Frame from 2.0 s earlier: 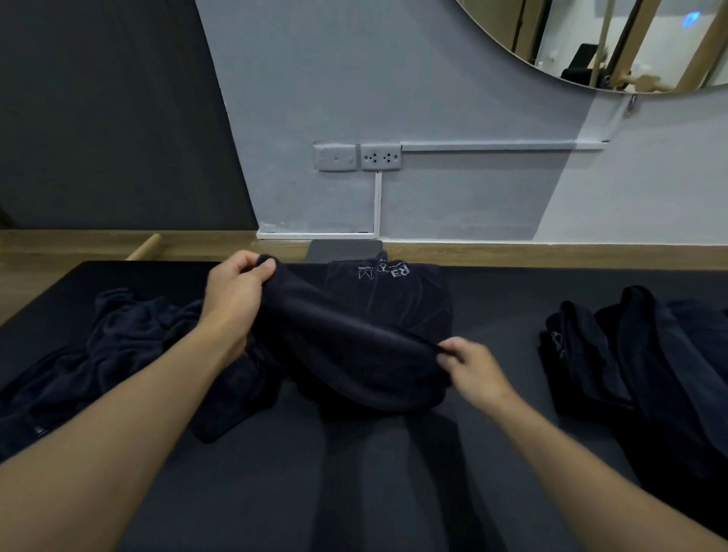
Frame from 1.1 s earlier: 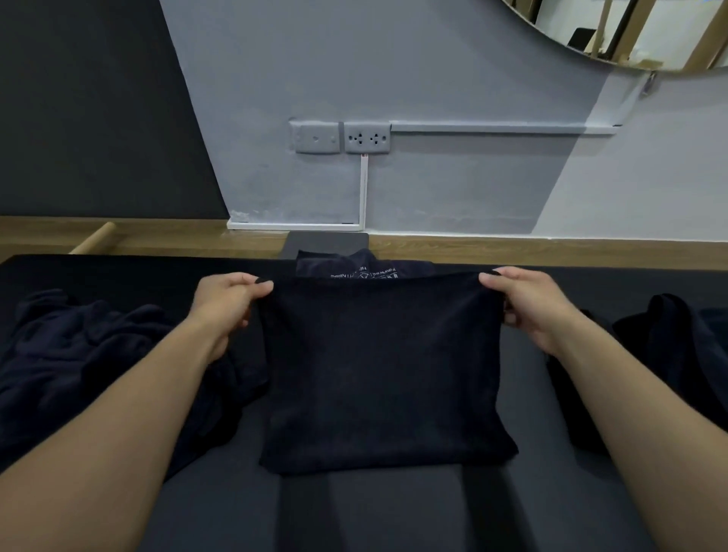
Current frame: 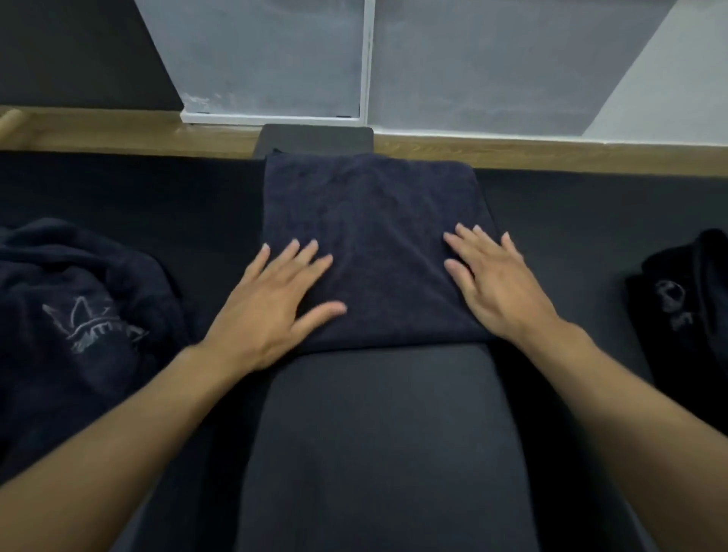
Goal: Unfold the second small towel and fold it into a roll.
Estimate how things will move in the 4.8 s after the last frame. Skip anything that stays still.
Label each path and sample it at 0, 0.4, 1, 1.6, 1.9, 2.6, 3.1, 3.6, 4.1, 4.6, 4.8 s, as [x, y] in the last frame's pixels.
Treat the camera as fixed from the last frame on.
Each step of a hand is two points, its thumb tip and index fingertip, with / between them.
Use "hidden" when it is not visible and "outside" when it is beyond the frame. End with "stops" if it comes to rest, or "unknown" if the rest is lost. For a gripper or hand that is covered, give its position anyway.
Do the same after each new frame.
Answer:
small navy towel with white logo: [375, 253] [397, 306] [455, 391] [438, 347] [451, 349] [423, 382] [430, 394] [431, 374] [437, 383] [434, 368] [435, 371]
left hand: [336, 314]/[323, 262] [253, 431]/[261, 420] [295, 304]/[296, 297] [409, 331]/[390, 276] [405, 437]/[396, 367] [369, 449]/[335, 386] [357, 462]/[374, 445] [366, 429]/[365, 440] outside/[464, 528] [399, 456]/[410, 426] [386, 462]/[393, 437]
right hand: [446, 273]/[448, 239] [563, 409]/[554, 412] [619, 322]/[623, 318] [469, 316]/[469, 274] [506, 288]/[523, 278] [510, 459]/[492, 433] [537, 474]/[539, 460] [524, 435]/[558, 473] [513, 427]/[585, 473] [506, 479]/[509, 438] [501, 465]/[492, 433]

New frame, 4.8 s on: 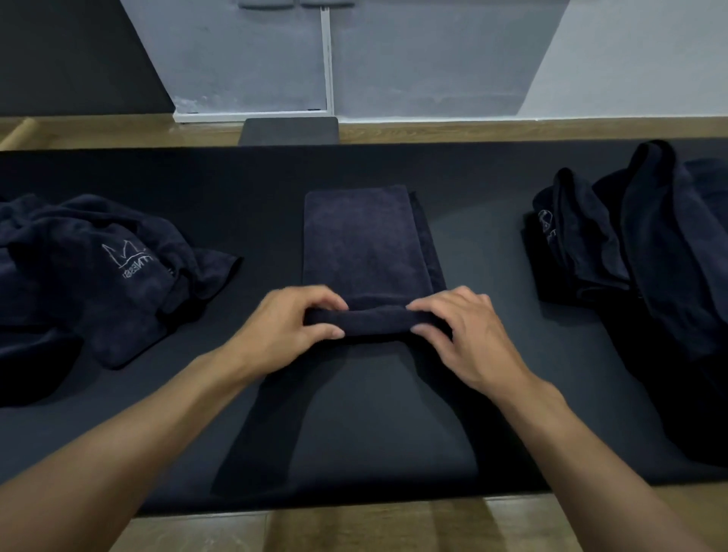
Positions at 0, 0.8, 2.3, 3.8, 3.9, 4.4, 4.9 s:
small navy towel with white logo: [369, 266] [364, 263] [362, 281] [365, 281] [367, 278] [372, 258] [508, 243]
left hand: [339, 326]/[342, 309] [331, 303]/[330, 297] [319, 286]/[330, 275] [339, 291]/[331, 262] [333, 314]/[331, 261] [345, 231]/[342, 232] [448, 206]/[436, 207]
right hand: [414, 322]/[409, 306] [411, 320]/[414, 291] [401, 323]/[405, 285] [402, 317]/[406, 274] [399, 302]/[404, 266] [395, 290]/[413, 257] [495, 257]/[484, 270]

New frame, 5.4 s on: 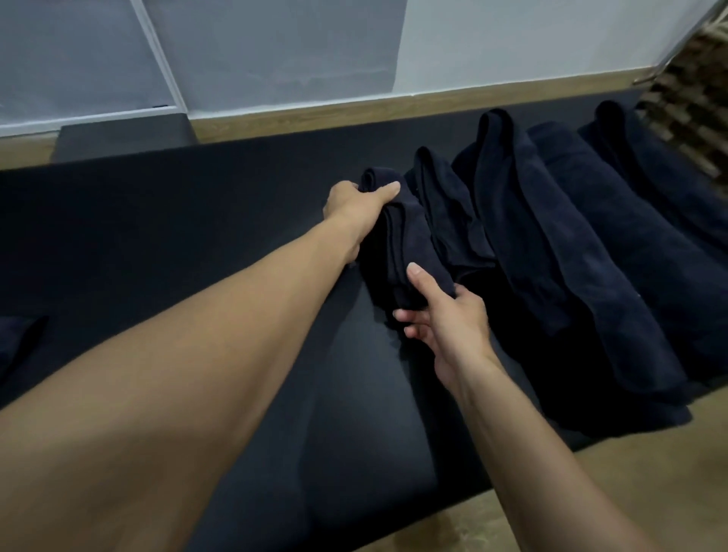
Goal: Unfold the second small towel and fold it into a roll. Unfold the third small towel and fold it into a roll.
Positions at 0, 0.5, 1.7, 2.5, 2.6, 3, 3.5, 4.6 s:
small navy towel with white logo: [404, 241] [407, 232] [380, 242] stops
small navy towel with white logo: [17, 341] [17, 341] outside outside outside hidden outside hidden
left hand: [403, 183]/[378, 196] [395, 212]/[379, 226] outside outside unknown
right hand: [406, 266]/[435, 279] [409, 255]/[441, 275] outside outside outside unknown

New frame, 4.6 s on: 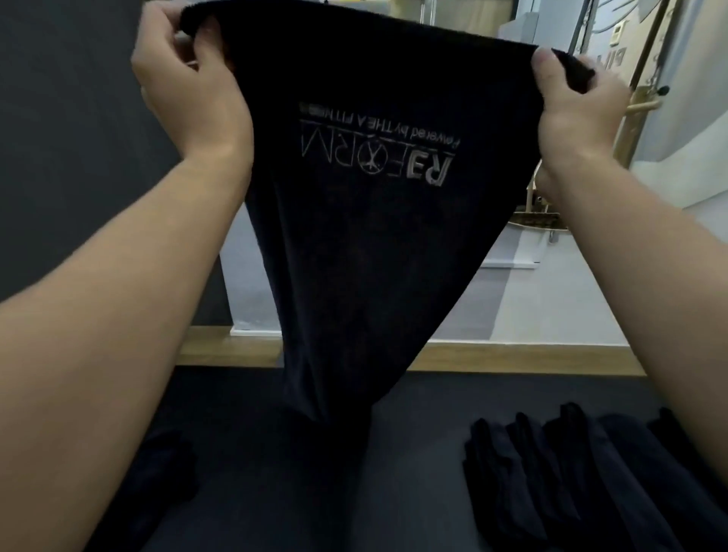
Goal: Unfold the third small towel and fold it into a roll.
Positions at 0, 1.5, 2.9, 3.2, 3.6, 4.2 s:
small navy towel with white logo: [370, 205] [315, 512] [317, 515] [318, 439] [312, 328] outside
left hand: [192, 32]/[198, 35] [256, 472]/[240, 500] [214, 538]/[211, 536] [232, 368]/[225, 352] [191, 315]/[199, 295] outside
right hand: [531, 60]/[526, 78] [391, 462]/[400, 476] [412, 547]/[408, 550] [397, 375]/[403, 364] [427, 304]/[431, 284] outside

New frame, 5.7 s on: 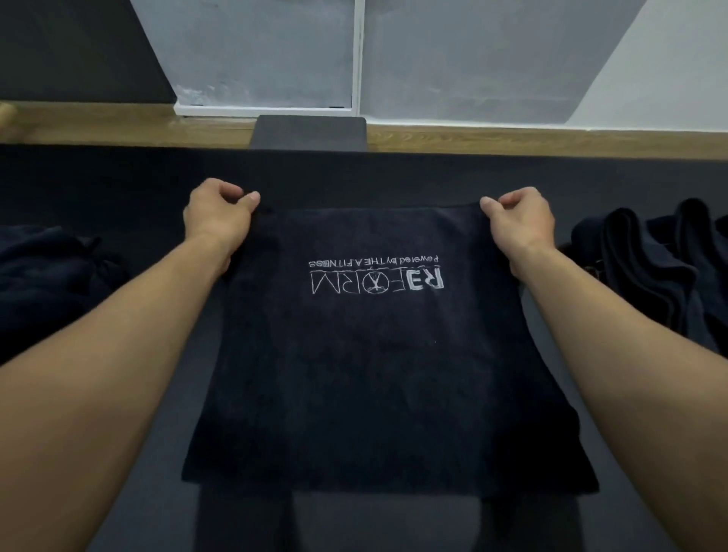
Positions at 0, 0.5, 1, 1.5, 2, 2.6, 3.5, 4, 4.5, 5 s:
small navy towel with white logo: [381, 347] [386, 381] [390, 404] [376, 442] [369, 446] [370, 302] [361, 333] [366, 297] [359, 269] [352, 269]
left hand: [255, 191]/[240, 188] [236, 364]/[232, 350] [256, 489]/[245, 487] outside/[202, 542] outside/[131, 494] [175, 236]/[207, 212] [149, 449]/[162, 453] [191, 253]/[191, 252] [277, 217]/[268, 196] [261, 350]/[252, 313]
right hand: [488, 194]/[498, 198] [530, 385]/[534, 398] [571, 503]/[568, 490] outside outside/[632, 469] [529, 194]/[528, 176] [563, 397]/[579, 399] [518, 229]/[519, 233] [418, 215]/[417, 196] [413, 293]/[422, 246]

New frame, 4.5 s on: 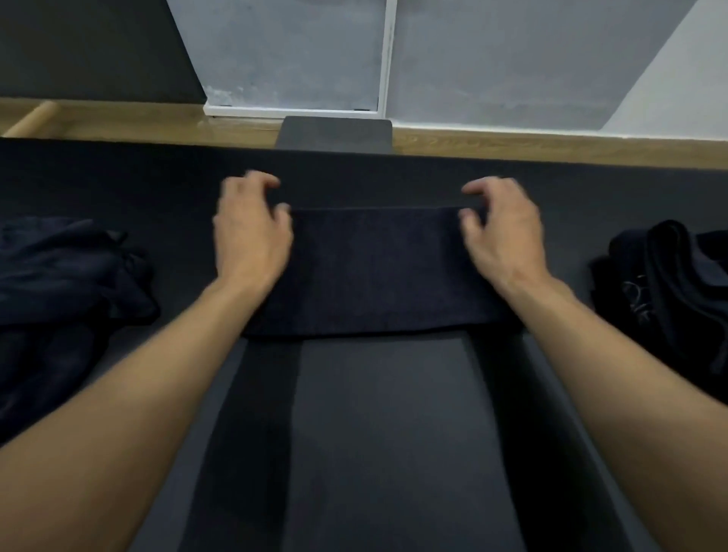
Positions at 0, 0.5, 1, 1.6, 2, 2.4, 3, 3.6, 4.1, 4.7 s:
small navy towel with white logo: [381, 273] [375, 274] [348, 340] [316, 378] [319, 369] [309, 346] [307, 337] [327, 342] [326, 345] [329, 348]
left hand: [301, 217]/[293, 197] [280, 353]/[272, 314] [286, 313]/[243, 280] [290, 484]/[280, 435] [246, 508]/[272, 466] [247, 414]/[208, 481] [258, 395]/[226, 383] [274, 385]/[273, 369] [270, 383]/[280, 353] [277, 399]/[279, 353]
right hand: [446, 221]/[445, 201] [437, 301]/[447, 253] [375, 367]/[388, 338] [417, 456]/[401, 400] [427, 451]/[415, 435] [396, 370]/[415, 380] [386, 426]/[359, 395] [381, 373]/[377, 365] [376, 394]/[379, 356] [360, 411]/[373, 368]

